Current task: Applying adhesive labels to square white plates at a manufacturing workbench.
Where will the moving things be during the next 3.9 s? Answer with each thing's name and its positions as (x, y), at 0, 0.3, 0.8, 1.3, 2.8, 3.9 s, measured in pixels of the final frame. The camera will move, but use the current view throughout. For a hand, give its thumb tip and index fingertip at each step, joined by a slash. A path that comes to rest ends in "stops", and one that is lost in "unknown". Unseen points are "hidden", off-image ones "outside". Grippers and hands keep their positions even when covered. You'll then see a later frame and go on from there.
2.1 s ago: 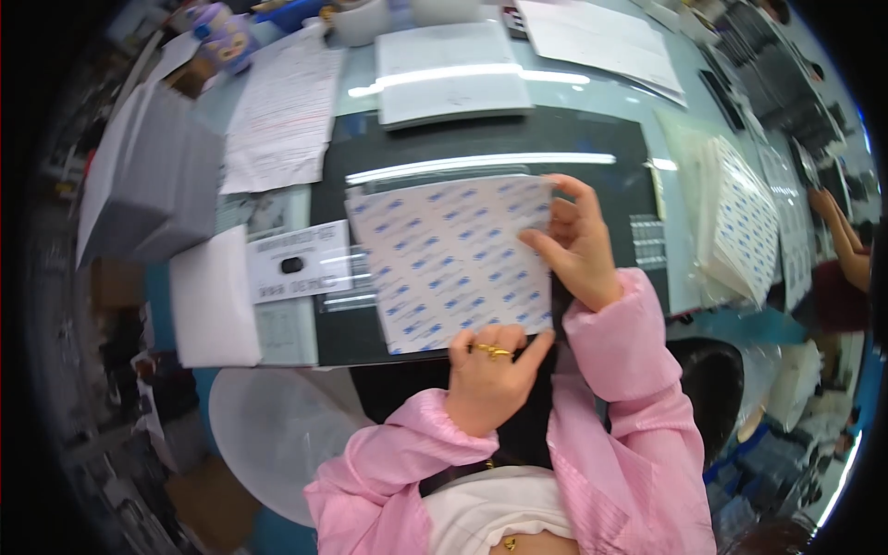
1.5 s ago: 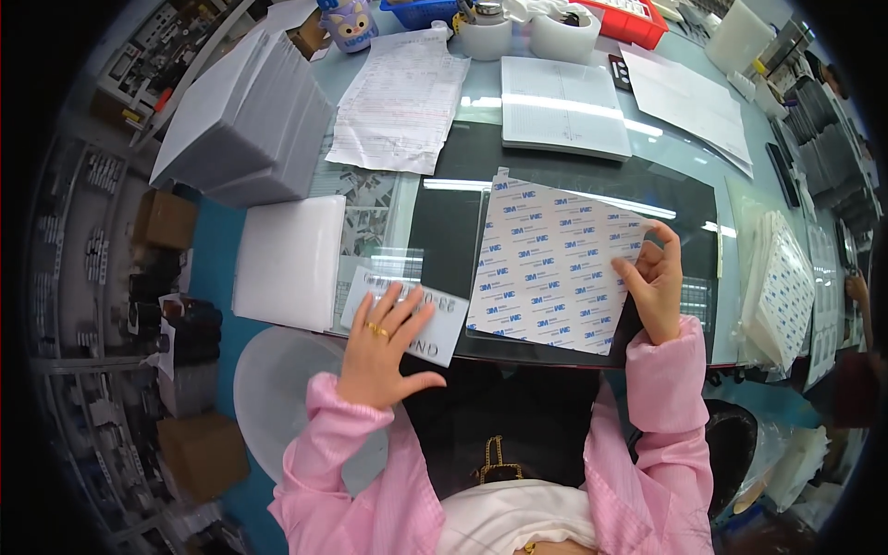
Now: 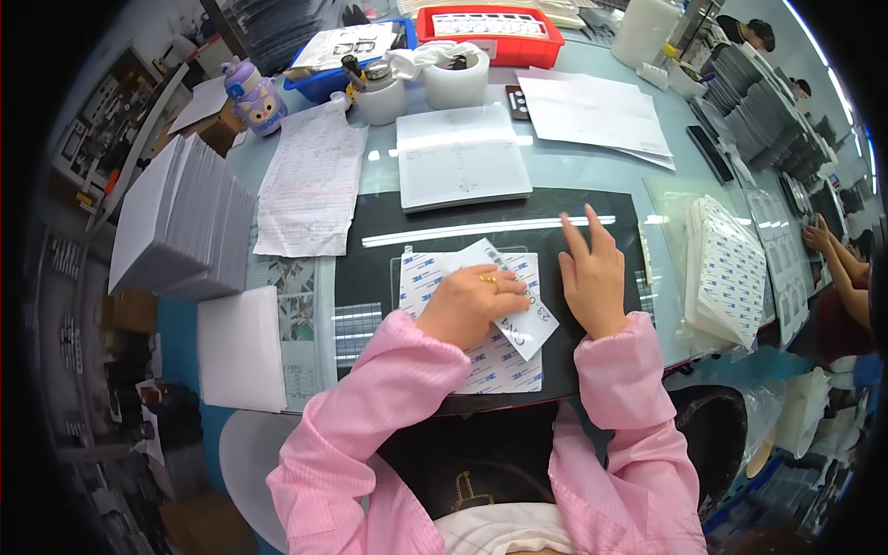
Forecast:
white GN430 scraper card: (505, 300) (466, 311) (522, 300) (522, 369) (348, 353) (332, 345)
left hand: (504, 306)/(523, 302) (470, 315)/(475, 327) (520, 309)/(526, 317) (526, 381)/(524, 386) (356, 356)/(356, 362) (432, 345)/(373, 283)
right hand: (568, 257)/(563, 230) (594, 256)/(610, 222) (600, 250)/(618, 218) (597, 252)/(614, 220) (602, 255)/(611, 227) (520, 239)/(539, 258)

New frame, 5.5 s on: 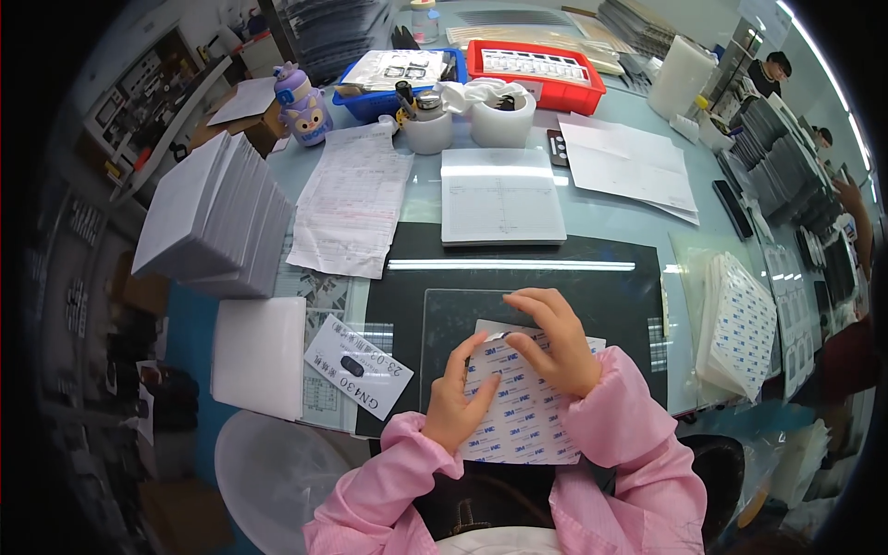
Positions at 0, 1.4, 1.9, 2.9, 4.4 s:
square white plate with 3M adhesive backing: (524, 400) (553, 235) (522, 202) (503, 193) (500, 192)
left hand: (496, 381)/(482, 336) (447, 355)/(426, 320) (466, 356)/(466, 332) (459, 240)/(440, 219) (191, 228)/(189, 230)
right hand: (509, 343)/(509, 316) (593, 279)/(606, 244) (468, 247)/(481, 212) (556, 242)/(563, 229) (587, 262)/(589, 247)

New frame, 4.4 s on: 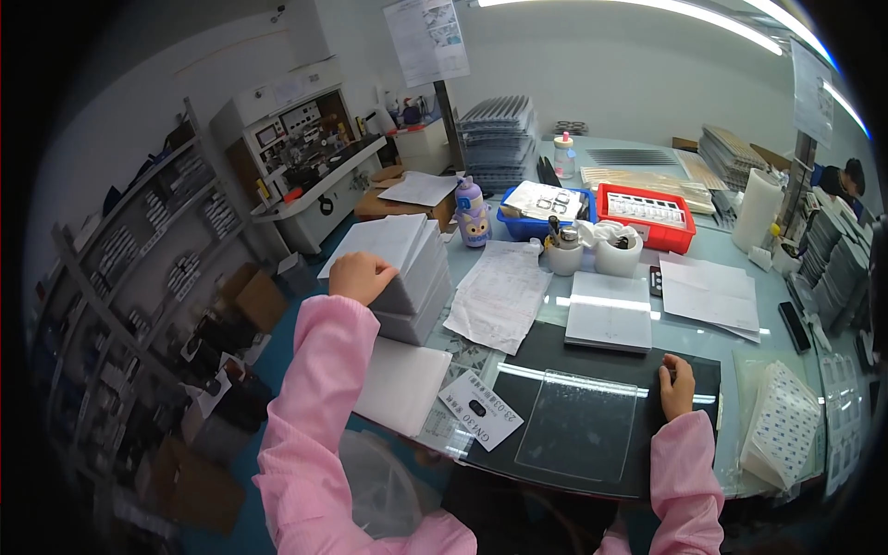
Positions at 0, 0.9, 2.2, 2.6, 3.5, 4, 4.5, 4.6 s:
square white plate with crosshair print: (375, 243) (383, 238) (602, 421) (605, 423) (608, 429) (606, 427) (614, 420) (604, 419)
left hand: (393, 269)/(388, 269) (382, 265)/(382, 263) (543, 453)/(547, 432) (543, 453)/(546, 433) (544, 457)/(548, 436) (540, 446)/(550, 434) (538, 444)/(541, 453) (536, 450)/(537, 455)
right hand: (665, 370)/(668, 359) (662, 373)/(665, 359) (657, 371)/(639, 382) (660, 368)/(643, 380) (664, 371)/(652, 386) (664, 371)/(647, 383) (660, 373)/(649, 375) (652, 371)/(642, 374)

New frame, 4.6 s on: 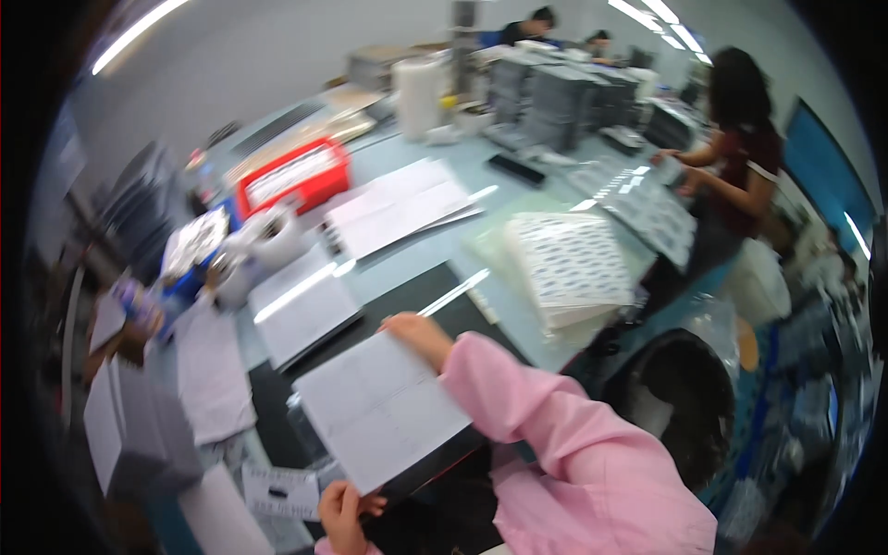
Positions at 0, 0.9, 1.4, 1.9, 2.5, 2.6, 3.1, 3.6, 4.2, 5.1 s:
square white plate with crosshair print: (379, 408) (373, 396) (372, 398) (365, 403) (363, 414) (368, 412) (363, 442) (415, 464) (421, 490) (414, 253)
left hand: (352, 487)/(359, 487) (340, 483)/(341, 471) (336, 485)/(324, 470) (361, 503)/(358, 492) (359, 532)/(360, 499) (345, 541)/(357, 510) (434, 529)/(389, 516) (401, 471)/(397, 467) (366, 454)/(362, 455) outside
right hand: (386, 325)/(380, 334) (387, 302)/(379, 318) (387, 303)/(380, 318) (374, 315)/(370, 331) (359, 338)/(360, 355) (358, 352)/(359, 359) (393, 534)/(341, 496) (321, 406)/(340, 396) (311, 417)/(343, 407) (389, 226)/(398, 255)

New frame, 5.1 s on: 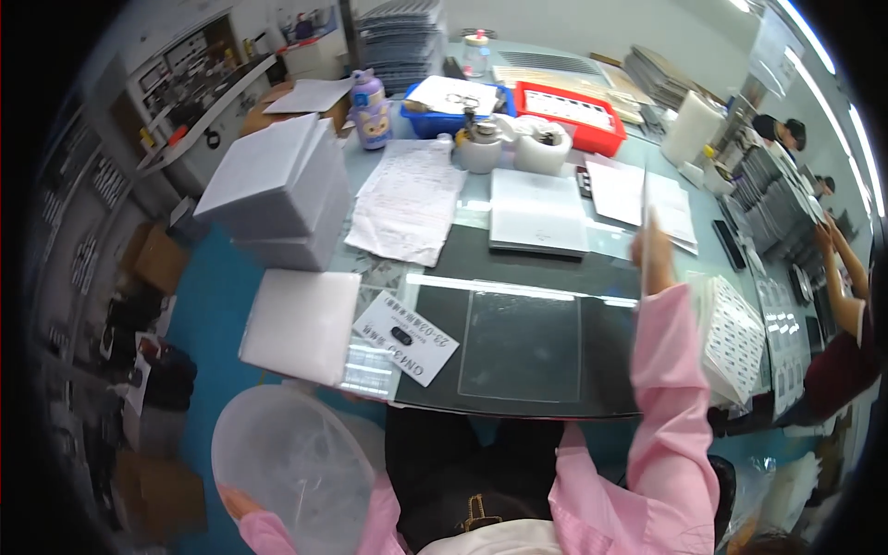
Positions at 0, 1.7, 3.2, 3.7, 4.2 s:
square white plate with crosshair print: (645, 243) (551, 266) (621, 322) (519, 343) (517, 336)
left hand: (230, 493)/(222, 490) (475, 329)/(471, 319) (532, 407)/(550, 405) (550, 450)/(560, 428) (533, 442)/(545, 400)
right hand: (642, 210)/(632, 235) (587, 259)/(577, 281) (627, 256)/(574, 260) (538, 291)/(560, 305) (525, 295)/(553, 303)

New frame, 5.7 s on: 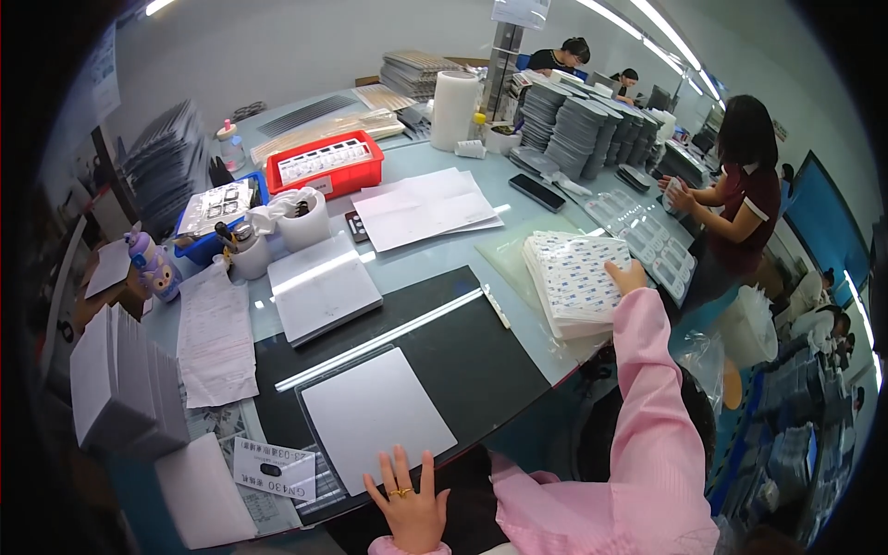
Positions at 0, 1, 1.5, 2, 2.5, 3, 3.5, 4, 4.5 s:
3M adhesive sheet with blue logos: (580, 273) (431, 495) (430, 490) (432, 495) (435, 504) (440, 499) (405, 476) (400, 330) (460, 302)
plain white release liner: hidden hidden hidden hidden hidden hidden hidden (311, 406) (147, 489)
left hand: (446, 497)/(431, 457) (400, 437)/(378, 417) (361, 436)/(372, 435) (379, 451)/(393, 461) (397, 463)/(414, 464) (426, 457)/(447, 442) (377, 444)/(394, 428) (289, 462)/(302, 470) (161, 538)/(166, 551)
right hand: (607, 266)/(620, 264) (428, 437)/(423, 434) (430, 446)/(427, 435) (435, 452)/(433, 444) (436, 461)/(434, 452) (440, 463)/(428, 448) (420, 416)/(414, 409) (491, 275)/(488, 277) (543, 247)/(535, 241)

